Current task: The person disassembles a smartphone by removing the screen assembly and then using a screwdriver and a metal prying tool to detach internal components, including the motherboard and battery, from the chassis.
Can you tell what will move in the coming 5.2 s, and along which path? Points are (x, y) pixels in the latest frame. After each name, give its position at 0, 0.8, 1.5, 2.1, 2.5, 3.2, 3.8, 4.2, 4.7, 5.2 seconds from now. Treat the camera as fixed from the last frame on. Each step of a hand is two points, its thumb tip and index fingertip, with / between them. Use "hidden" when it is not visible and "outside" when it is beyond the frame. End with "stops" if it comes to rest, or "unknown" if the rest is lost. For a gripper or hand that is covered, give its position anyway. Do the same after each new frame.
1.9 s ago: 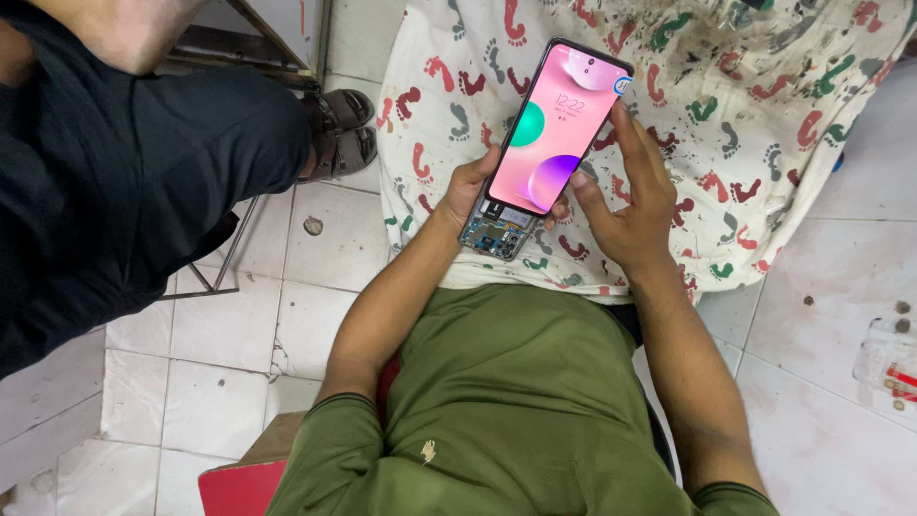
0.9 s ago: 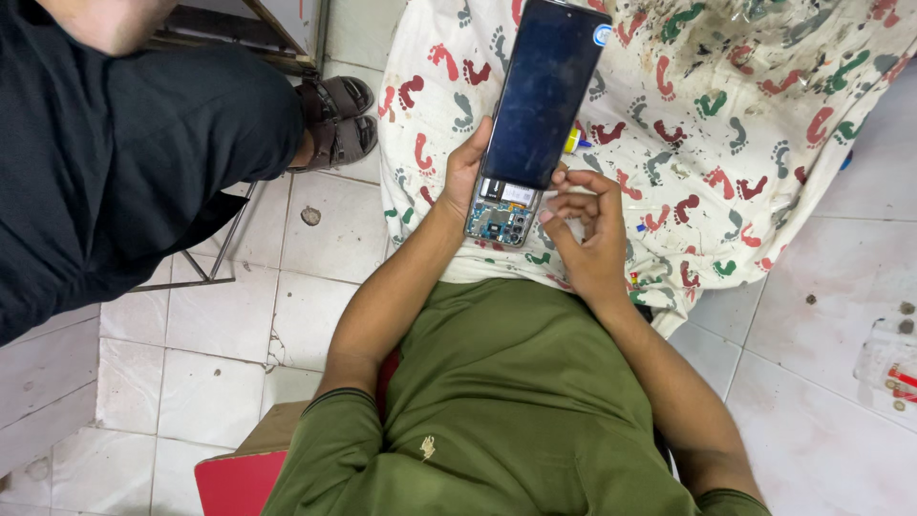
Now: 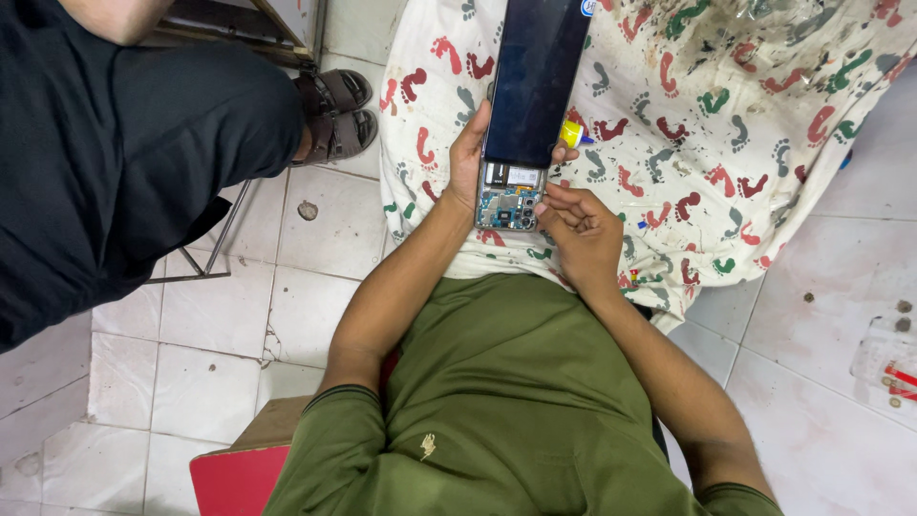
phone screen assembly: (534, 75) (564, 85) (587, 117) (603, 130) (598, 121) (614, 127) (611, 137) (606, 110) (587, 110) (576, 103)
open phone chassis with battery: (512, 186) (522, 199) (531, 224) (531, 232) (529, 228) (540, 245) (547, 257) (564, 240) (559, 227) (549, 238)
left hand: (480, 101)/(560, 105) (499, 111)/(586, 118) (520, 139)/(594, 139) (528, 153)/(595, 166) (525, 148)/(592, 168) (528, 163)/(615, 152) (519, 167)/(626, 156) (540, 134)/(620, 123) (527, 121)/(614, 109) (501, 132)/(594, 109)
right hand: (535, 200)/(542, 176) (547, 214)/(564, 188) (625, 174)/(641, 120) (606, 198)/(613, 150) (562, 253)/(568, 211) (577, 259)/(642, 184) (572, 275)/(648, 192) (590, 252)/(673, 151) (593, 256)/(661, 143) (583, 253)/(643, 183)

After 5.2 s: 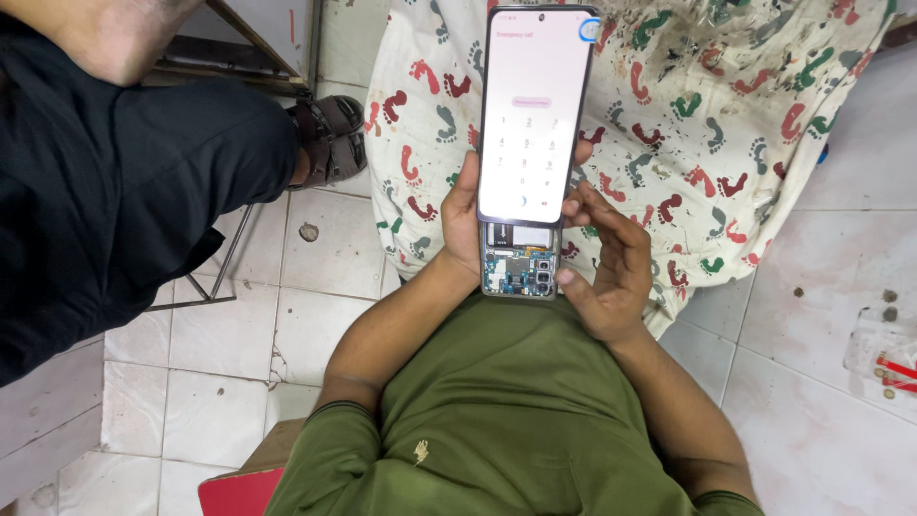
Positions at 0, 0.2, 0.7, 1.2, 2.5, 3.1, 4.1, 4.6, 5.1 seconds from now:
phone screen assembly: (534, 116) (515, 107) (524, 108) (510, 113) (502, 124) (506, 140) (601, 151) (634, 243) (616, 347)
open phone chassis with battery: (520, 244) (514, 238) (517, 237) (521, 239) (540, 224) (543, 221) (537, 253) (553, 237) (560, 269)
left hand: (467, 148)/(552, 121) (449, 143)/(537, 116) (459, 146)/(550, 113) (457, 176)/(539, 126) (487, 217)/(517, 125) (497, 230)/(521, 140) (534, 167)/(597, 188) (538, 267)/(616, 195) (526, 342)/(616, 257)
right hand: (550, 256)/(598, 185) (553, 243)/(581, 202) (561, 251)/(565, 237) (549, 262)/(548, 241) (535, 248)/(535, 232) (535, 251)/(535, 231) (628, 199)/(675, 147) (612, 263)/(644, 235) (585, 322)/(611, 321)

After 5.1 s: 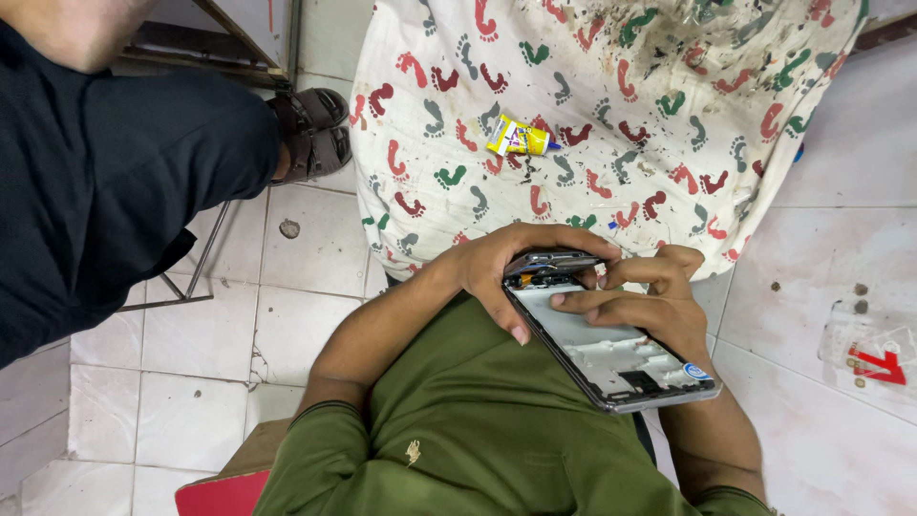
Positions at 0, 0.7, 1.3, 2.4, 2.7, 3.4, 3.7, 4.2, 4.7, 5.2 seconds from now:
phone screen assembly: (610, 341) (607, 332) (607, 328) (616, 301) (679, 248) (649, 194) (635, 182) stops
open phone chassis with battery: (550, 265) (548, 262) (545, 265) (525, 218) (490, 186) (475, 178) (497, 181) (574, 241) (552, 241) (544, 246)
left hand: (518, 339)/(606, 253) (519, 337)/(600, 254) (524, 342)/(603, 259) (496, 192)/(576, 149) (456, 123)/(511, 95) (441, 126)/(474, 84) (434, 148)/(461, 87) (454, 185)/(552, 235) (513, 192)/(584, 206) (503, 199)/(581, 217)
right hand: (577, 318)/(603, 316) (567, 316)/(581, 305) (580, 329)/(574, 302) (585, 308)/(587, 291) (671, 231)/(681, 225) (647, 235)/(644, 202) (535, 257)/(530, 220) (622, 198)/(638, 152) (594, 194)/(595, 172) (600, 195)/(590, 173)

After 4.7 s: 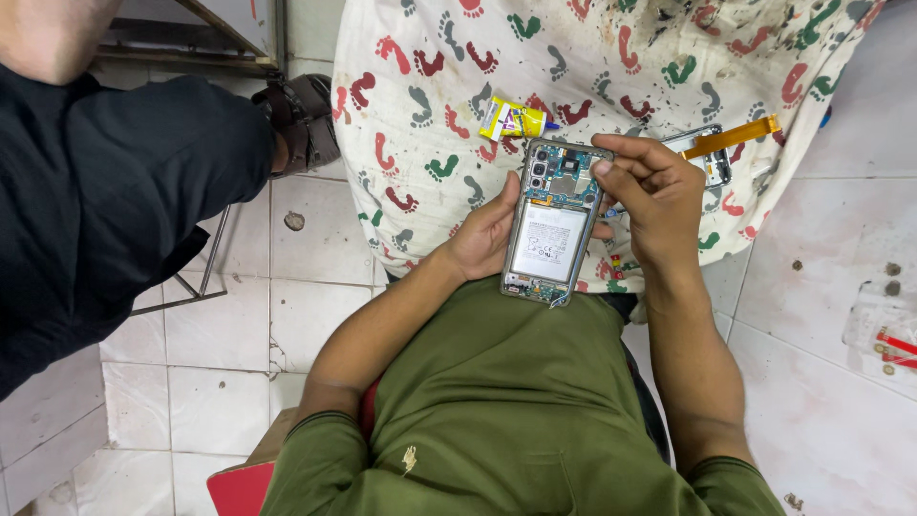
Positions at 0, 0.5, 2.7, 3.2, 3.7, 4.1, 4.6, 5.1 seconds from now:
open phone chassis with battery: (555, 222) (546, 228) (508, 198) (514, 204) (518, 204) stops
red and white screwdriver: hidden hidden hidden (567, 147) (557, 167) (551, 175) (528, 195) (515, 196)
left hand: (510, 170)/(590, 182) (498, 180)/(586, 195) (452, 170)/(541, 152) (459, 178)/(535, 155) (463, 180)/(537, 167) (463, 179)/(538, 164) (473, 174)/(522, 183) (474, 182)/(529, 175)
right hand: (600, 169)/(602, 143) (606, 170)/(595, 145) outside (533, 157)/(620, 126) (523, 168)/(601, 157) (518, 176)/(592, 170) (505, 197)/(557, 203) (509, 216)/(537, 204)

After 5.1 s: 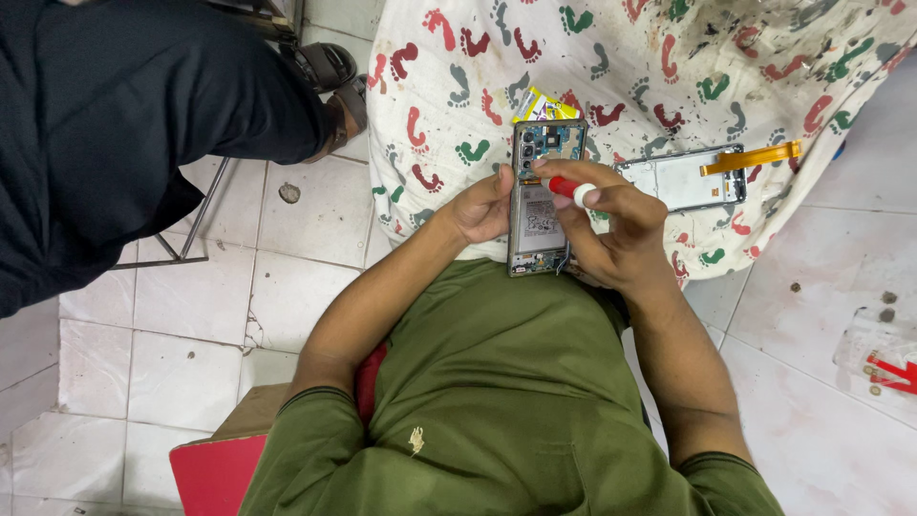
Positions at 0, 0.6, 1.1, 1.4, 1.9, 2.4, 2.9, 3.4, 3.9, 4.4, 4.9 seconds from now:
open phone chassis with battery: (545, 198) (541, 207) (547, 208) (548, 209) (549, 213) (549, 211) (548, 212) (554, 206) (551, 209) (553, 210) (520, 186)
red and white screwdriver: (565, 186) (575, 203) (588, 194) (586, 194) (587, 193) (588, 187) (589, 191) (595, 170) (698, 165) (703, 166) (675, 134)
left hand: (499, 170)/(551, 170) (495, 173)/(555, 182) (504, 172)/(567, 186) (505, 175)/(565, 180) (507, 177)/(564, 186) (510, 174)/(565, 188) (508, 177)/(563, 183) (516, 169)/(579, 173) (506, 170)/(587, 181) (507, 173)/(588, 182) (465, 144)/(559, 139)
right hand: (549, 206)/(593, 196) (550, 214)/(612, 210) (564, 208)/(626, 206) (573, 208)/(628, 206) (575, 210)/(625, 210) (576, 200)/(633, 184) (573, 202)/(636, 187) (577, 188)/(653, 168) (677, 179)/(773, 177) (670, 177)/(764, 182) (661, 139)/(707, 104)

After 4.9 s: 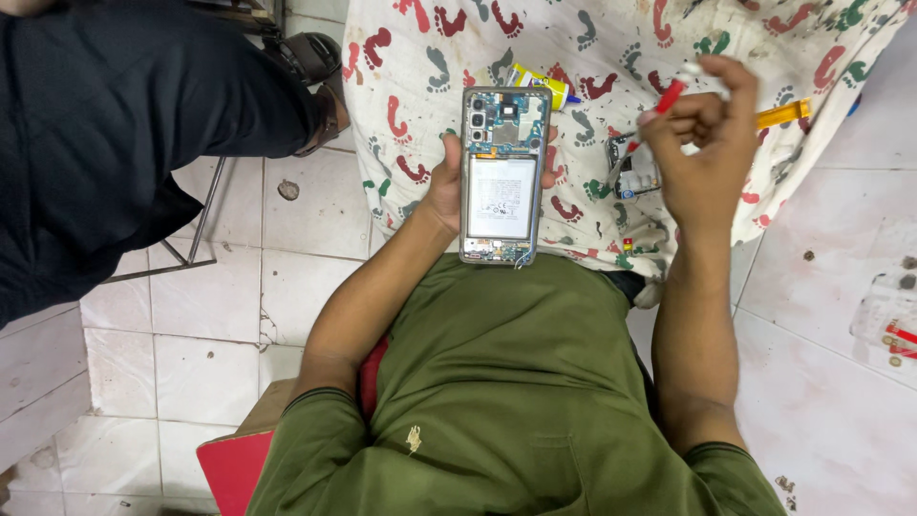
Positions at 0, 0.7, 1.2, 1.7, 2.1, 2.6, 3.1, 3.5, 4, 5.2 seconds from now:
open phone chassis with battery: (504, 176) (512, 180) (526, 184) (527, 186) (529, 184) (527, 186) (528, 188) (520, 192) (526, 192) (536, 189)
red and white screwdriver: (655, 115) (592, 128) stops
thin metal prying tool: hidden hidden hidden hidden (666, 168) (640, 214) (632, 215) (618, 236) (609, 241) (607, 238)
left hand: (443, 136)/(544, 125) (447, 140)/(549, 131) (469, 147)/(565, 140) (472, 156)/(563, 145) (472, 149)/(566, 144) (472, 148)/(566, 149) (476, 147)/(566, 156) (476, 136)/(565, 151) (496, 135)/(569, 155) (532, 180)/(545, 148)
right hand: (651, 118)/(698, 78) (589, 119)/(614, 70) outside unknown

